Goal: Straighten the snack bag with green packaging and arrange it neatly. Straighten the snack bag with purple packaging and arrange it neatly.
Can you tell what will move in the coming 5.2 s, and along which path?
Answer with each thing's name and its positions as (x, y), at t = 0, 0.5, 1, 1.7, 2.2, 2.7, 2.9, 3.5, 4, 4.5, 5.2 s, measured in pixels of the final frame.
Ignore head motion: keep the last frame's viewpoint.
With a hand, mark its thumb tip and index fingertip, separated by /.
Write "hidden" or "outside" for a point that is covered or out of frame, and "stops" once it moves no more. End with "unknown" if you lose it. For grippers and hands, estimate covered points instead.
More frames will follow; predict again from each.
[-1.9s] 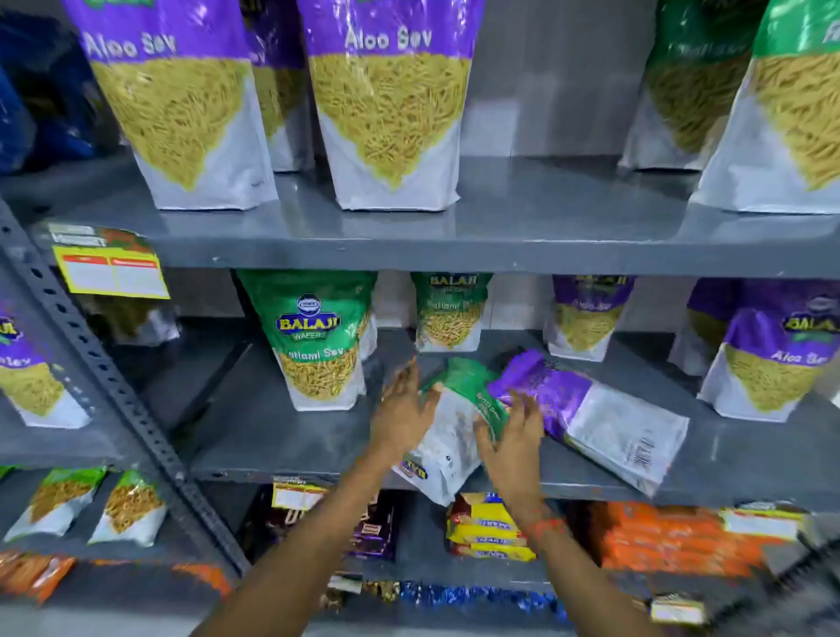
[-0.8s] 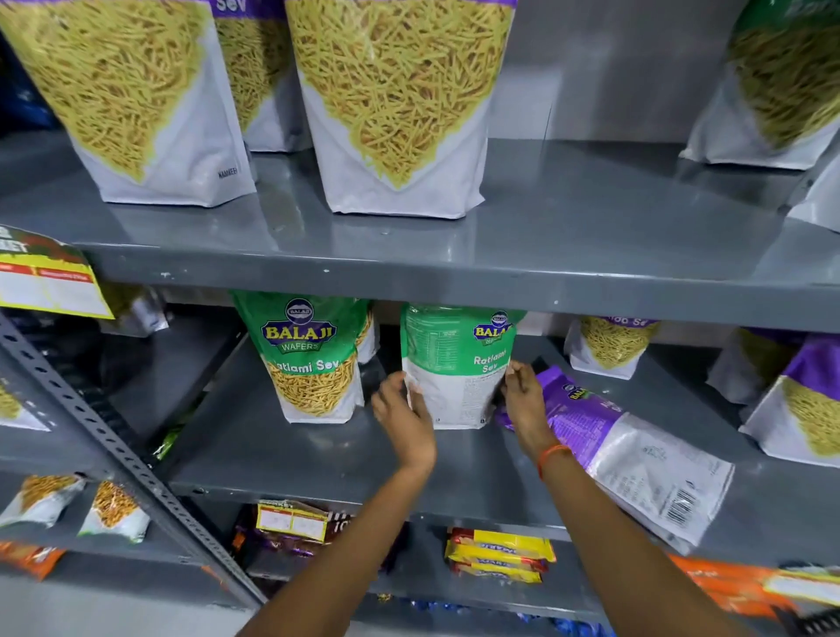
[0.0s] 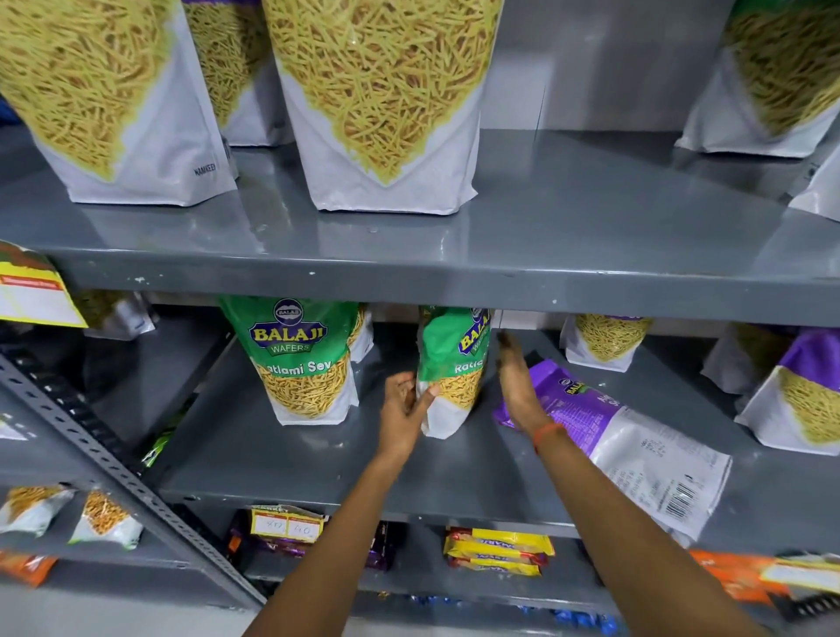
purple Balaji Aloo Sev bag: (623, 447) (623, 447) (610, 443) (652, 381) (659, 370) (646, 372) (641, 374) (675, 360) stops
purple Balaji Aloo Sev bag: (801, 391) (801, 391) (801, 391) (801, 391) (801, 391) (801, 391) (801, 391) (801, 391) (796, 375) outside outside
left hand: (438, 391)/(420, 381) (407, 374)/(406, 359) (534, 445)/(512, 457) (596, 363)/(611, 360) (691, 395)/(639, 387) (649, 392)/(622, 369) (627, 391)/(619, 370) (774, 404)/(727, 359) (801, 450)/(770, 409) outside outside
right hand: (492, 342)/(497, 331) (508, 357)/(495, 355) (585, 408)/(588, 393) (686, 363)/(683, 364) (685, 401)/(678, 400) (679, 398)/(676, 382) (685, 374)/(672, 362) (783, 400)/(805, 364) outside/(838, 403) outside outside

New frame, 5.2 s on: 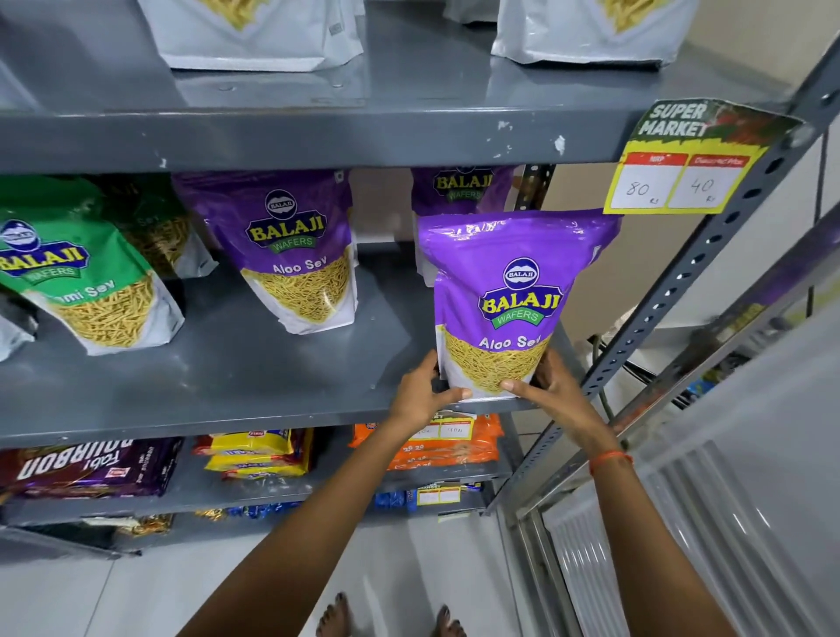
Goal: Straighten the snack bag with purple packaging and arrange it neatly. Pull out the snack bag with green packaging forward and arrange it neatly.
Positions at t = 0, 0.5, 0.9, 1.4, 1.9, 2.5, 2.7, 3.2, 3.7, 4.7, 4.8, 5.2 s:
green Balaji Ratlami Sev bag: (68, 269) (68, 269) (68, 269) (68, 269) (68, 269) (68, 269) (94, 274) (107, 322) (18, 346) (19, 340) stops
purple Balaji Aloo Sev bag: (286, 247) (286, 247) (302, 265) (300, 316) (294, 318) (286, 316) stops
purple Balaji Aloo Sev bag: (505, 306) (526, 314) (526, 314) (526, 314) (526, 314) (526, 314) (526, 314) (526, 314) (526, 314) (526, 314) hidden hidden
green Balaji Ratlami Sev bag: (12, 322) (12, 322) (12, 322) (12, 322) (12, 322) (12, 322) (12, 322) (12, 322) (12, 322) (12, 322) (12, 322) (7, 276)
left hand: (473, 391)/(452, 354) (329, 311)/(259, 271) (292, 326)/(279, 302) (268, 400)/(266, 370) (266, 402)/(265, 374) (49, 322)/outside (83, 333)/(45, 297) (74, 398)/(85, 355) outside outside outside outside
right hand: (500, 385)/(515, 342) (373, 292)/(401, 252) (316, 307)/(357, 277) (306, 391)/(326, 366) (301, 397)/(331, 368) (84, 318)/(108, 274) (126, 337)/(177, 289) (111, 403)/(140, 364) (88, 352)/(72, 352) outside outside outside

